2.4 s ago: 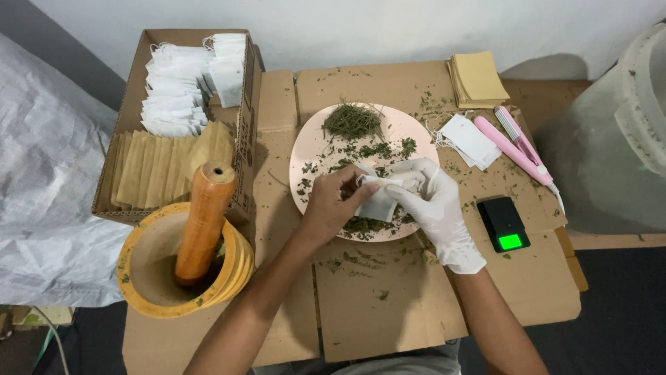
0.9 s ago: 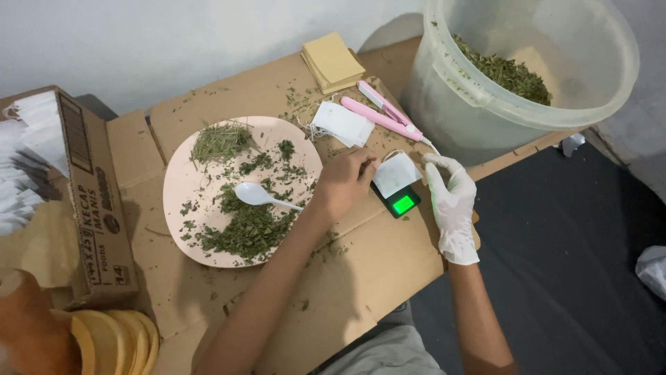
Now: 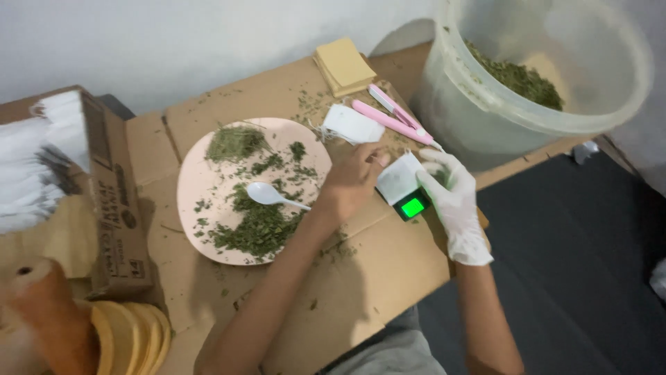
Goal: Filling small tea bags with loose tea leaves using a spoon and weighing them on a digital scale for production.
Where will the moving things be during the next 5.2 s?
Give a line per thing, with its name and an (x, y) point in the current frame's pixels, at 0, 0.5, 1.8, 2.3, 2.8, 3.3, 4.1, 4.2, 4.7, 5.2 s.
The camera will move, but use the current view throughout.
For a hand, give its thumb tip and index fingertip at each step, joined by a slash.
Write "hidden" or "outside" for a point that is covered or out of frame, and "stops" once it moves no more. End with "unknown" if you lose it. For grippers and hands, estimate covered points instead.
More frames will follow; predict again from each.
white drawstring tea bag: (400, 177) (275, 173) (229, 184) (234, 187) (240, 190) (238, 191) (244, 191) (246, 192) (243, 197) (242, 197)
white plastic spoon: (274, 196) (274, 196) (261, 165) (263, 171) (257, 176) (251, 182) (254, 145) (243, 155) (235, 170) (236, 165)
left hand: (386, 160)/(384, 148) (274, 191)/(277, 181) (221, 194)/(226, 175) (223, 198)/(226, 176) (228, 200)/(234, 180) (226, 198)/(232, 185) (230, 195)/(237, 188) stops
right hand: (416, 172)/(423, 152) (306, 165)/(304, 145) (313, 160)/(305, 157) (315, 167)/(305, 162) (311, 174)/(298, 167) (300, 181)/(292, 177) (278, 178)/(275, 172) (269, 184)/(270, 183) (257, 188)/(275, 196) (261, 192)/(273, 199)

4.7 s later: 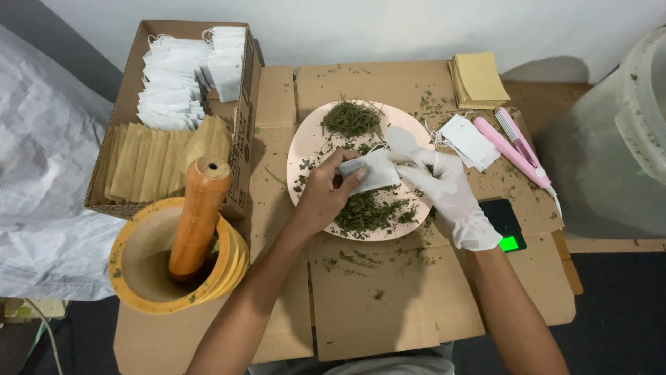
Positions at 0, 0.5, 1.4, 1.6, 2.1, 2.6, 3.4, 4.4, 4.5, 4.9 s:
white drawstring tea bag: (371, 172) (368, 171) (367, 168) (367, 168) (369, 169) (369, 171) (371, 171) (350, 150) (350, 150) (356, 159)
white plastic spoon: (405, 146) (401, 141) (394, 185) (389, 192) (391, 188) (385, 193) (377, 188) (392, 120) (398, 133) (403, 153)
left hand: (360, 169)/(364, 166) (360, 170)/(365, 166) (359, 172)/(366, 167) (358, 170)/(365, 165) (363, 175)/(369, 170) (362, 172)/(367, 169) (369, 179)/(370, 170) (333, 150)/(343, 148) (334, 151)/(344, 149) (340, 156)/(350, 152)
right hand: (390, 169)/(407, 182) (388, 174)/(399, 184) (398, 184)/(391, 178) (402, 187)/(388, 178) (401, 190)/(386, 178) (394, 188)/(390, 181) (389, 190)/(387, 177) (412, 134)/(407, 124) (418, 147)/(411, 133) (424, 159)/(421, 148)

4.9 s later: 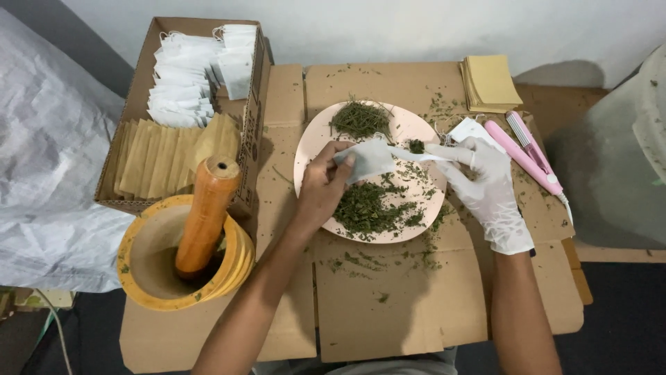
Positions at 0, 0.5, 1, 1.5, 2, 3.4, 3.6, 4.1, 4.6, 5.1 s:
white drawstring tea bag: (366, 159) (363, 159) (363, 161) (363, 161) (370, 156) (369, 169) (370, 167) (354, 155) (351, 150) (368, 156)
white plastic spoon: (414, 155) (412, 154) (408, 156) (400, 159) (401, 155) (398, 167) (400, 167) (409, 156) (400, 155) (399, 170)
left hand: (350, 156)/(360, 152) (355, 156)/(364, 151) (352, 157)/(359, 151) (357, 161)/(346, 154) (355, 163)/(359, 164) (357, 161)/(359, 162) (358, 160)/(359, 161) (336, 149)/(341, 151) (331, 143)/(335, 144) (341, 148)/(346, 141)
right hand: (435, 161)/(433, 151) (440, 160)/(433, 146) (435, 163)/(427, 150) (424, 166)/(416, 151) (424, 162)/(413, 147) (402, 173)/(403, 166) (407, 173)/(405, 168) (427, 163)/(423, 153) (420, 164)/(421, 151) (401, 174)/(406, 171)

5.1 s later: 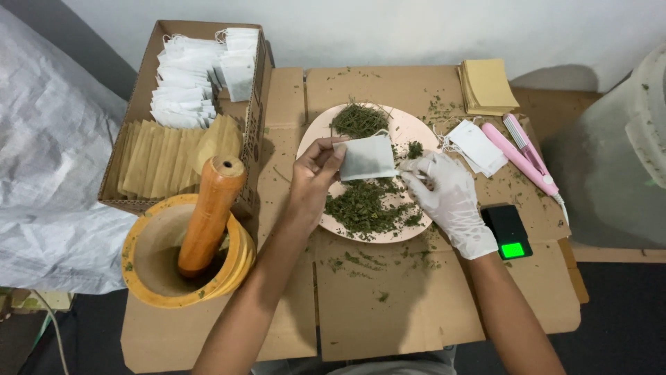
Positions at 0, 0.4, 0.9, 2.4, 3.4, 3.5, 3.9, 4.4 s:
white drawstring tea bag: (367, 157) (346, 149) (355, 156) (361, 171) (343, 149) (348, 147) (390, 142) (407, 176)
white plastic spoon: (398, 172) (404, 144) (393, 156) (389, 175) (384, 168) (384, 169) (391, 177) (415, 183)
left hand: (341, 149)/(346, 143) (321, 143)/(324, 137) (337, 149)/(341, 144) (341, 155)/(348, 148) (317, 140)/(320, 141) (319, 141)/(323, 142) (365, 166)/(369, 163) (406, 180)/(406, 154)
right hand: (400, 175)/(405, 172) (432, 158)/(431, 150) (415, 167)/(412, 160) (400, 180)/(397, 175) (398, 177)/(404, 172) (398, 176)/(403, 173) (411, 168)/(411, 151) (427, 184)/(434, 178)

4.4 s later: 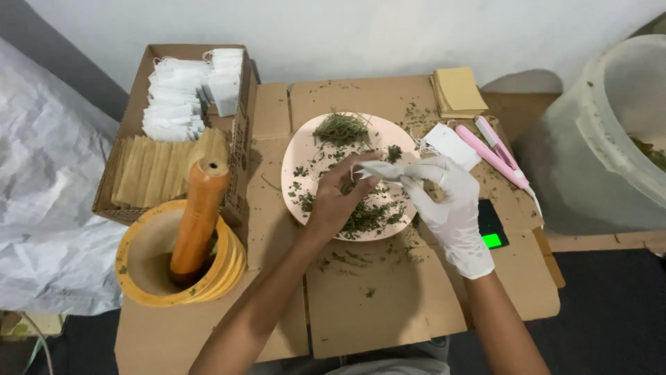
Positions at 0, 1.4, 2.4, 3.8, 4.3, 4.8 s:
white drawstring tea bag: (380, 170) (506, 201) (493, 204) (488, 206) (494, 193) (491, 189)
white plastic spoon: (393, 181) (369, 171) stops
black digital pocket scale: (490, 224) (490, 224) (490, 224) (491, 225) (493, 209) (496, 205)
left hand: (377, 173)/(378, 150) (489, 196)/(479, 198) (475, 196)/(469, 191) (464, 181)/(460, 185) (467, 175)/(466, 170) (464, 176)/(464, 172)
right hand: (398, 176)/(404, 170) (518, 206)/(529, 198) (515, 206)/(522, 200) (476, 242)/(525, 213) (509, 209)/(527, 196) (545, 191)/(540, 179)

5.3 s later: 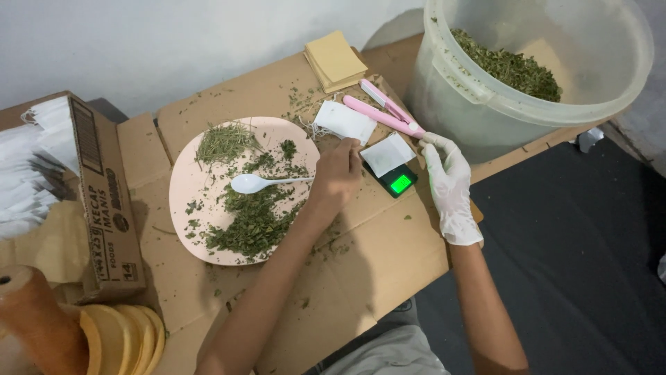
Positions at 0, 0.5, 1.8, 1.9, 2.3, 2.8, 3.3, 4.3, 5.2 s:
white drawstring tea bag: (387, 154) (374, 149) (197, 178) (187, 177) (184, 181) (215, 190) (222, 192) (220, 192) (196, 183)
white plastic spoon: (259, 183) (259, 183) (245, 166) (242, 169) (250, 162) (257, 147) (251, 156) (247, 158) (254, 180)
left hand: (356, 152)/(355, 143) (339, 153)/(330, 114) (202, 194)/(181, 196) (198, 191)/(178, 192) (196, 188)/(175, 178) (228, 200)/(204, 183) (234, 200)/(214, 183) (232, 196)/(212, 176) (205, 188)/(184, 169)
right hand: (427, 144)/(423, 136) (393, 143)/(389, 135) (273, 166)/(271, 154) (270, 164)/(268, 151) (279, 158)/(280, 141) (289, 118)/(286, 116) (278, 128)/(274, 126) (275, 133)/(272, 131) (272, 154)/(266, 151)

